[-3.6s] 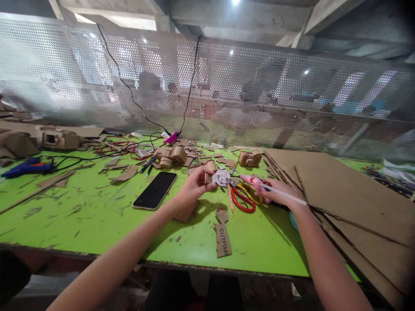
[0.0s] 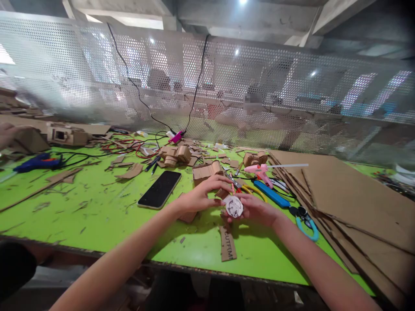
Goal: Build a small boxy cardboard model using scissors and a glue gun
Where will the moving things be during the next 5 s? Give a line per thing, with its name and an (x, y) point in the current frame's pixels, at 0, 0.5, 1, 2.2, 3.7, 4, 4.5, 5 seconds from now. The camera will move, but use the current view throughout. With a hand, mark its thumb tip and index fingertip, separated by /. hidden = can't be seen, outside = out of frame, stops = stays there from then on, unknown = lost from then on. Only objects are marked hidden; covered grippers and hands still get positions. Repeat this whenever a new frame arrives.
round cardboard lens piece with white face: (233, 206) (241, 201) (242, 197) hidden hidden hidden hidden hidden
boxy cardboard camera model: (207, 173) (209, 177) (209, 174) (238, 179) (237, 181) (225, 181) (227, 185) (227, 187)
left hand: (225, 204)/(234, 193) (206, 168)/(203, 162) (201, 182)/(205, 166) (232, 197)/(224, 178) (228, 191)/(222, 177) (214, 181)/(217, 172) (226, 190)/(216, 174) (225, 188)/(216, 178)
right hand: (239, 200)/(228, 201) (247, 195)/(235, 196) (249, 193)/(236, 188) (239, 194)/(244, 183) (240, 194)/(245, 183) (251, 180)/(257, 167) (237, 190)/(243, 171) (235, 191)/(243, 171)

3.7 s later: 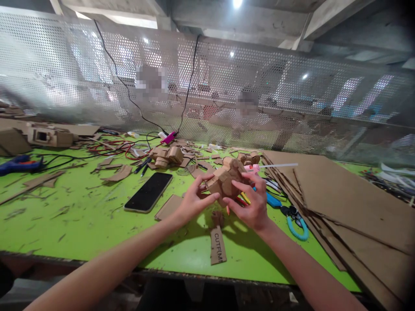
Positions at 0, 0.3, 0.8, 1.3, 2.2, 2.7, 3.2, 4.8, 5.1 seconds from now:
boxy cardboard camera model: (227, 181) (216, 181) (218, 186) stops
left hand: (218, 191)/(214, 177) (205, 182)/(209, 173) (217, 191)/(207, 174) (216, 189)/(208, 178) (221, 199)/(206, 176) (216, 201)/(217, 182) (217, 203)/(221, 183) (206, 188)/(211, 178) (213, 195)/(217, 184)
right hand: (230, 194)/(235, 183) (241, 180)/(248, 167) (228, 191)/(235, 171) (226, 191)/(235, 171) (221, 203)/(240, 175) (230, 200)/(228, 188) (228, 202)/(225, 192) (259, 173)/(270, 187) (256, 175)/(261, 176)

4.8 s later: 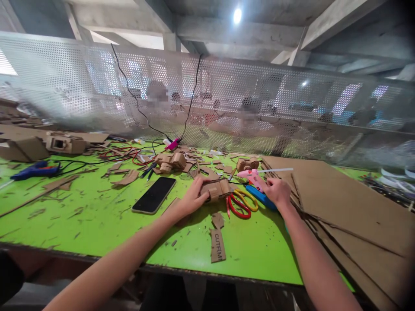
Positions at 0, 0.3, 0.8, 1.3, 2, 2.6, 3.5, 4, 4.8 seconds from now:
pink hot glue gun: (252, 177) (252, 177) (249, 177) (249, 178) (248, 180) (234, 193) stops
boxy cardboard camera model: (216, 189) (217, 191) (219, 194) (210, 190) (204, 175) (207, 168) stops
left hand: (207, 192)/(212, 182) (213, 198)/(217, 188) (216, 218)/(230, 210) (206, 202)/(207, 172) (202, 188)/(197, 166) (206, 184)/(195, 161) (208, 186)/(198, 161) stops
right hand: (257, 178)/(268, 191) (254, 180)/(259, 180) (249, 179)/(251, 178) unknown

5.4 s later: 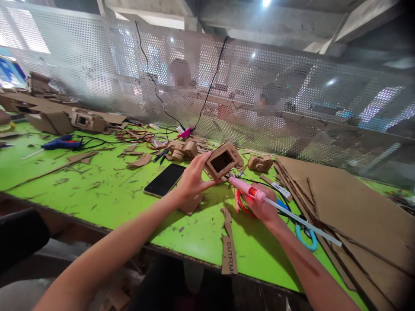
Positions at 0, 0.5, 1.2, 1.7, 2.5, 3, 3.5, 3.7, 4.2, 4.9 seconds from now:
pink hot glue gun: (247, 190) (249, 189) (254, 185) (270, 177) (267, 176) (267, 176) (264, 180) (261, 183) (253, 184) (265, 175)
left hand: (220, 180)/(213, 152) (220, 180)/(213, 151) (218, 180)/(213, 152) (217, 179)/(213, 151) (217, 181)/(214, 154) (220, 178)/(211, 153) (216, 167)/(213, 162) stops
right hand: (246, 190)/(250, 200) (248, 189)/(250, 198) (253, 186)/(256, 193) (266, 177)/(269, 183) (269, 181)/(269, 180) (271, 184)/(273, 183) (269, 179)/(277, 182) (269, 183)/(269, 187) (257, 193)/(255, 182) (267, 178)/(267, 179)

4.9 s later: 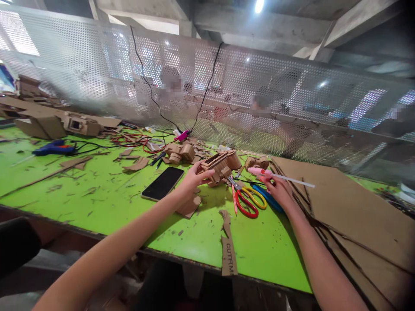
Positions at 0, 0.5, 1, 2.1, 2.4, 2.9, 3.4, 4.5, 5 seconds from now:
boxy cardboard camera model: (220, 167) (220, 168) (221, 168) (229, 181) (229, 181) (229, 181) (230, 182) (228, 186) (230, 196)
left hand: (215, 170)/(211, 163) (214, 171)/(210, 164) (215, 172)/(209, 163) (225, 187)/(222, 173) (225, 188)/(223, 173) (225, 189)/(221, 173) (226, 190)/(222, 173) (224, 183)/(224, 182) (224, 181)/(228, 197)
right hand: (263, 179)/(264, 180) (261, 180)/(263, 183) (263, 185)/(272, 187) (239, 194)/(236, 188) (239, 194)/(236, 188) (240, 195)/(235, 191) (239, 195)/(234, 190) (239, 193)/(233, 185) (231, 206)/(234, 182)

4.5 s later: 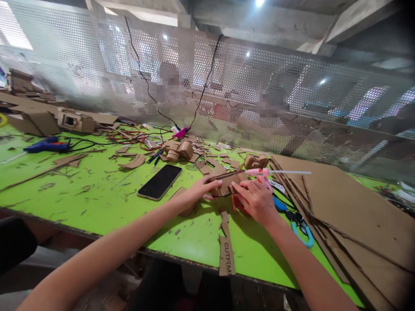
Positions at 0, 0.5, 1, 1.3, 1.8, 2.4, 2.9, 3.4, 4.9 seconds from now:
boxy cardboard camera model: (227, 184) (228, 194) (229, 199) (229, 200) (230, 199) (230, 199) (225, 209) (233, 211) (227, 192)
left hand: (223, 181)/(223, 180) (223, 179)/(226, 195) (225, 184)/(225, 200) (224, 190)/(213, 202) (226, 192)/(215, 200) (226, 193)/(216, 199) (217, 176)/(225, 166) (218, 203)/(228, 181) (226, 189)/(220, 177)
right hand: (238, 191)/(232, 183) (230, 204)/(233, 180) (233, 204)/(233, 182) (231, 206)/(233, 185) (229, 206)/(233, 186) (230, 207)/(235, 185) (226, 219)/(235, 194) (235, 206)/(236, 188) (230, 209)/(232, 179)

